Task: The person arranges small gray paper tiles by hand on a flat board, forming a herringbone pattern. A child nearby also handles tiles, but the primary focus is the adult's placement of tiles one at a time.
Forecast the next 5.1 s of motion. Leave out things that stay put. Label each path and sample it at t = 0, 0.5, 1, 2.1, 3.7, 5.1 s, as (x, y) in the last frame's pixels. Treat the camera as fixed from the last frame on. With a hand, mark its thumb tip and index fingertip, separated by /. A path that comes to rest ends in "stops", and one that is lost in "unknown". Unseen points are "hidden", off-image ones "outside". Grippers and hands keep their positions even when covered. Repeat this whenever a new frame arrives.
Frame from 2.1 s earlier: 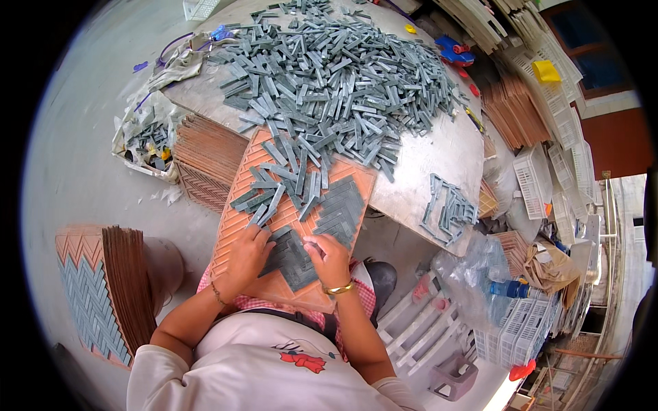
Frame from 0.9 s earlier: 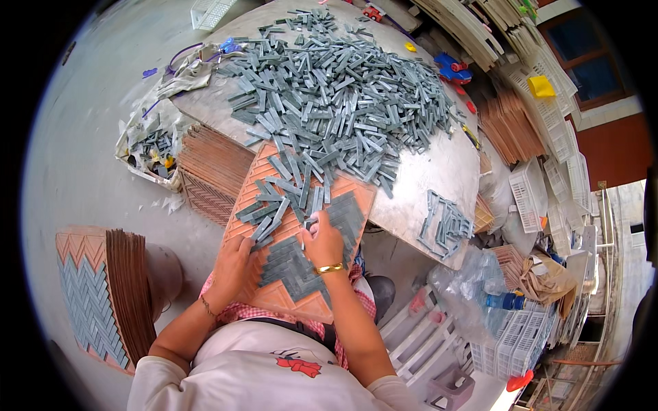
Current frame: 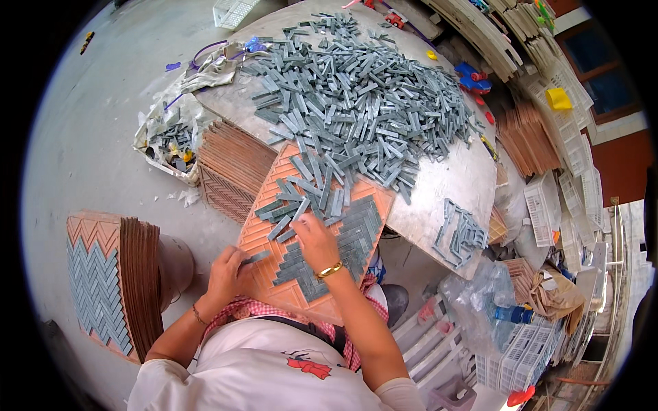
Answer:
gray rectangular tile: (255, 258) (255, 258) (241, 252) (248, 258) stops
gray rectangular tile: (287, 235) (277, 250) (271, 266) (268, 267) (266, 273) (266, 273)
left hand: (249, 268)/(245, 257) (249, 266)/(246, 255) (236, 262)/(232, 254) (240, 267)/(237, 257) (242, 262)/(242, 256) (240, 254)/(240, 250)
right hand: (299, 236)/(296, 226) (283, 260)/(282, 245) (272, 266)/(268, 252) (264, 271)/(267, 257) (260, 251)/(257, 247) (268, 272)/(269, 256)

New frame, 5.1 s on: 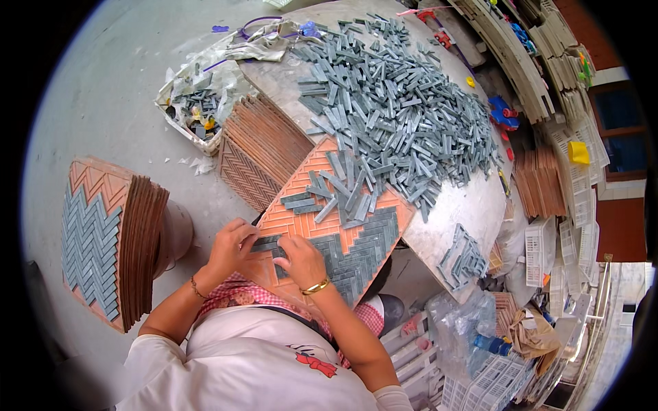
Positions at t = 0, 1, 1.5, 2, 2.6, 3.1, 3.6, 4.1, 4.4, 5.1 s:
gray rectangular tile: (306, 210) (297, 227) (284, 235) (273, 239) hidden hidden hidden hidden hidden hidden
gray rectangular tile: (299, 203) (301, 203) (296, 204) (276, 206) (271, 232) (271, 233) hidden hidden hidden hidden
gray rectangular tile: hidden hidden hidden (303, 204) (303, 204) (296, 209) (294, 236) (292, 229) (294, 229) hidden
left hand: (253, 237)/(255, 233) (286, 206)/(292, 194) (291, 215)/(301, 192) (263, 214)/(271, 201) (260, 239)/(265, 228) (252, 228)/(256, 221) (260, 228)/(264, 224) (270, 235)/(276, 229) (269, 230)/(273, 225) (287, 215)/(291, 212)
right hand: (277, 260)/(283, 245) (296, 233)/(302, 224) (287, 242)/(286, 225) (301, 249)/(303, 232) (305, 240)/(306, 230) (292, 218)/(295, 206) (293, 233)/(295, 221) (289, 231)/(294, 223) (293, 232)/(297, 221) (287, 239)/(291, 224)

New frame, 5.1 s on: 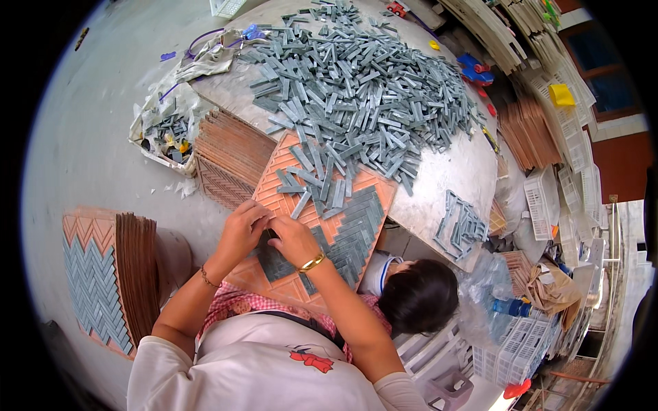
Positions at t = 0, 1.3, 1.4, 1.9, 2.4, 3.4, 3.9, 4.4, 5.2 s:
gray rectangular tile: (300, 206) (250, 231) (251, 231) hidden hidden hidden hidden hidden hidden
gray rectangular tile: hidden hidden hidden (290, 191) (289, 217) (281, 232) hidden hidden hidden
gray rectangular tile: hidden hidden hidden hidden hidden (296, 186) (296, 186) (295, 187) (284, 222)
left hand: (264, 218)/(268, 215) (238, 240)/(241, 232) (240, 238)/(243, 231) (249, 232)/(250, 229) (268, 196)/(274, 186) (250, 229)/(251, 217) (254, 225)/(257, 217) (247, 238)/(245, 237) (254, 231)/(263, 215)
right hand: (271, 241)/(271, 226) (297, 275)/(299, 270) (297, 275)/(298, 269) (300, 222)/(301, 215) (286, 228)/(294, 217) (290, 235)/(291, 217) (294, 236)/(294, 225) (299, 202)/(302, 193) (291, 228)/(291, 218)

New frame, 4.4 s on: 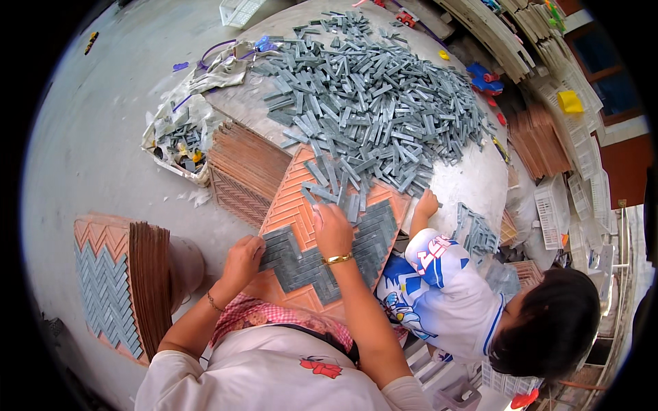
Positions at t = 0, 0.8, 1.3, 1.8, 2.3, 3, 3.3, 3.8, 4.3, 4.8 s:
gray rectangular tile: (311, 200) (300, 234) (299, 234) hidden hidden hidden hidden hidden hidden hidden
gray rectangular tile: hidden hidden (331, 208) (330, 211) (311, 224) (307, 233) hidden hidden hidden hidden
gray rectangular tile: hidden hidden hidden hidden (324, 191) (324, 191) (317, 192) (275, 223) stops
left hand: (262, 249)/(261, 248) (269, 242)/(279, 227) (271, 234)/(276, 225) (296, 232)/(298, 221) (265, 233)/(268, 227) (305, 194)/(312, 180) (302, 195)/(304, 188) (267, 231)/(267, 221) stops
right hand: (314, 215)/(318, 206) (306, 240)/(307, 230) (304, 238)/(303, 227) (329, 222)/(338, 209) (314, 232)/(315, 223) (309, 233)/(311, 223) (319, 198)/(323, 186) (304, 214)/(305, 206) (307, 216)/(310, 204) (308, 221)/(309, 210)

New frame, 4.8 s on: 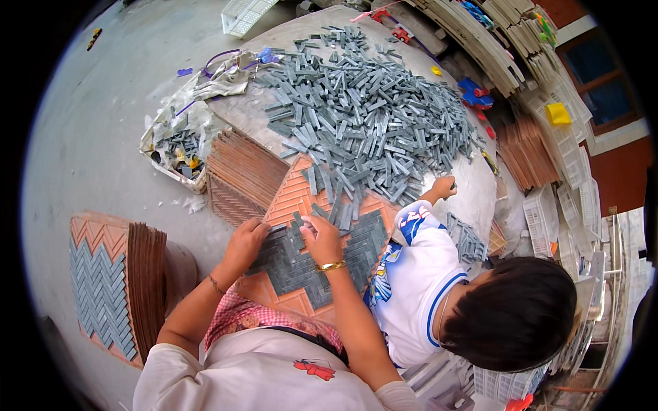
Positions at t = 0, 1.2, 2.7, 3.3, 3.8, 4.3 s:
small bunch of gray tiles: hidden (338, 220) (321, 217) (319, 217) (318, 216) (290, 211)
left hand: (265, 235)/(267, 229) (319, 224)/(329, 214) (257, 218)/(260, 208) (272, 232)/(273, 225) (268, 225)/(271, 221) (273, 218)/(274, 211)
right hand: (302, 229)/(303, 218) (336, 231)/(333, 223) (322, 238)/(327, 229) (318, 235)/(323, 226) (318, 234)/(322, 224) (293, 213)/(291, 205)

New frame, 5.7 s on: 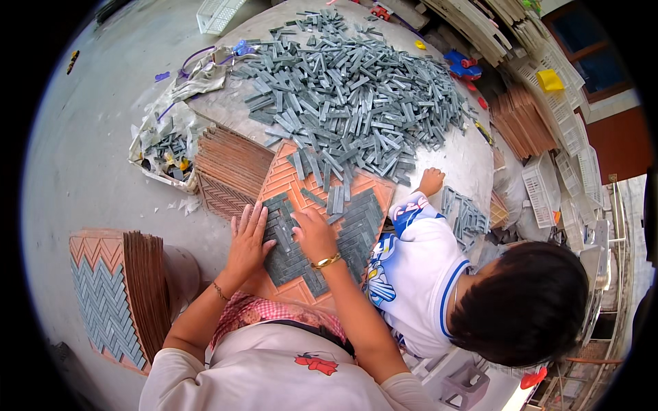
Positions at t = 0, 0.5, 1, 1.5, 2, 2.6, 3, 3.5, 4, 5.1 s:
gray rectangular tile: hidden hidden (335, 219) (335, 219) (335, 219) (335, 219) (335, 219) (335, 219) (335, 219) (319, 218)
left hand: (272, 243)/(264, 208) (292, 260)/(294, 224) (292, 254)/(290, 216) (291, 256)/(287, 220) (278, 230)/(281, 206) (287, 249)/(290, 220) (287, 273)/(293, 240) (270, 255)/(260, 219) (269, 250)/(255, 216) (280, 274)/(274, 239)
right hand: (296, 230)/(294, 214) (308, 217)/(307, 204) (315, 247)/(317, 238) (307, 250)/(308, 240) (312, 253)/(314, 245) (322, 268)/(323, 260) (322, 270)/(322, 263) (325, 276)/(325, 268) (322, 271)/(323, 263) (322, 229)/(325, 221)

